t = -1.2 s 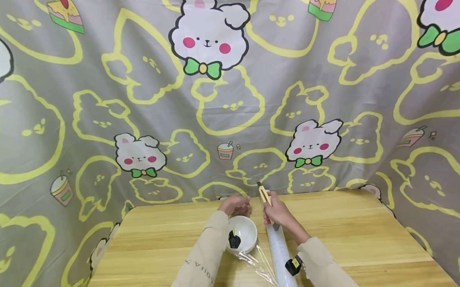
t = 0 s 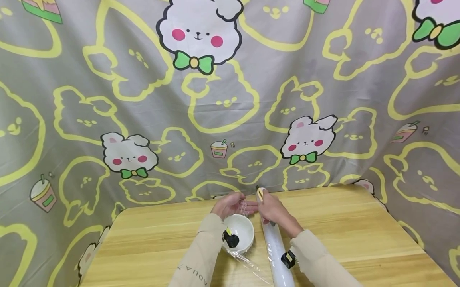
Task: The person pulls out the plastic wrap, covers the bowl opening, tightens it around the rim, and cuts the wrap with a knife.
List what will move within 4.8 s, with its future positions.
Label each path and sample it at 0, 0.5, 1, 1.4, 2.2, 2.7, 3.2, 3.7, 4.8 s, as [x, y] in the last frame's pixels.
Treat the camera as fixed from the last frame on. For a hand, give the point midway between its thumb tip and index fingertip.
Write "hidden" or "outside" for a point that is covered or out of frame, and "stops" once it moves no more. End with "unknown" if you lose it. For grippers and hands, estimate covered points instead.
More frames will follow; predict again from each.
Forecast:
yellow utility knife: [263, 203] [260, 197] [261, 197] [261, 200] [264, 212] [267, 207] [263, 202] [264, 208] [265, 218]
right hand: [263, 196] [262, 196] [263, 197] [264, 200] [263, 208] [267, 204] [263, 200] [263, 208] [265, 223]

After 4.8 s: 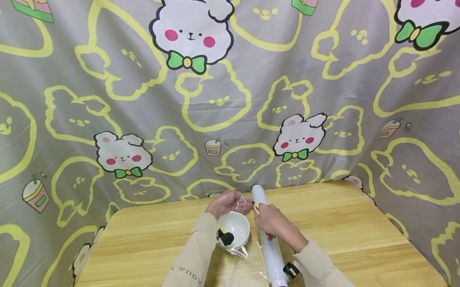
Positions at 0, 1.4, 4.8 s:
yellow utility knife: [259, 214] [263, 234] [288, 277]
left hand: [243, 198] [243, 197] [235, 194]
right hand: [259, 219] [263, 237] [288, 281]

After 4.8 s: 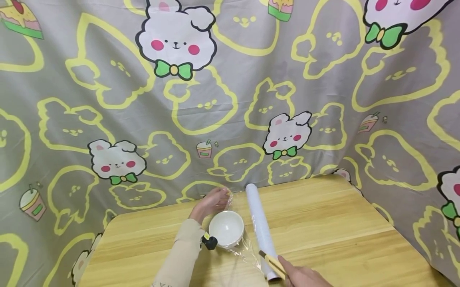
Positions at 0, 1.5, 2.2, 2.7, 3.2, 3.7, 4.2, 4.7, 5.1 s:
yellow utility knife: [278, 268] [285, 209] [302, 217] [297, 217] [294, 216] [289, 214] [292, 214] [292, 220] [295, 224]
left hand: [228, 194] [217, 232] stops
right hand: [279, 272] [286, 206] [303, 212] [297, 212] [295, 214] [293, 215] [298, 213] [300, 219] [302, 220]

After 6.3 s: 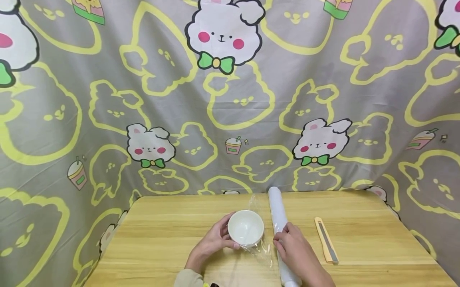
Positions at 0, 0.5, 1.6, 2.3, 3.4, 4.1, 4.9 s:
roll of plastic wrap: [282, 235] [298, 235] [310, 235] stops
right hand: [276, 245] [289, 238] [265, 251] [267, 261] [261, 256] [265, 242] [266, 242]

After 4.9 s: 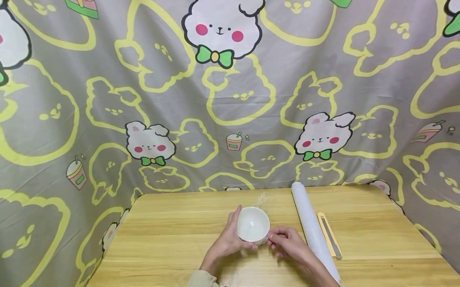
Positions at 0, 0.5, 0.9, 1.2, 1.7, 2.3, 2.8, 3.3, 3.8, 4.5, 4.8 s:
right hand: [268, 239] [269, 241] [270, 230] [274, 229] [270, 230] [271, 231] [268, 241] [268, 241] [274, 218] [270, 215] [271, 201]

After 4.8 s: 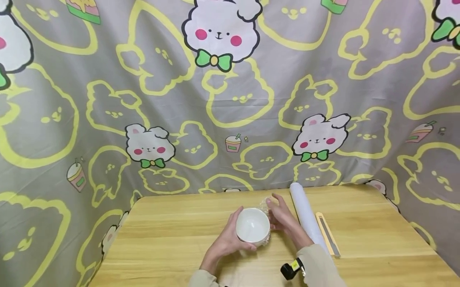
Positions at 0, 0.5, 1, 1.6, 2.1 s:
right hand: [270, 201] [264, 211] [267, 199] [261, 209] unknown

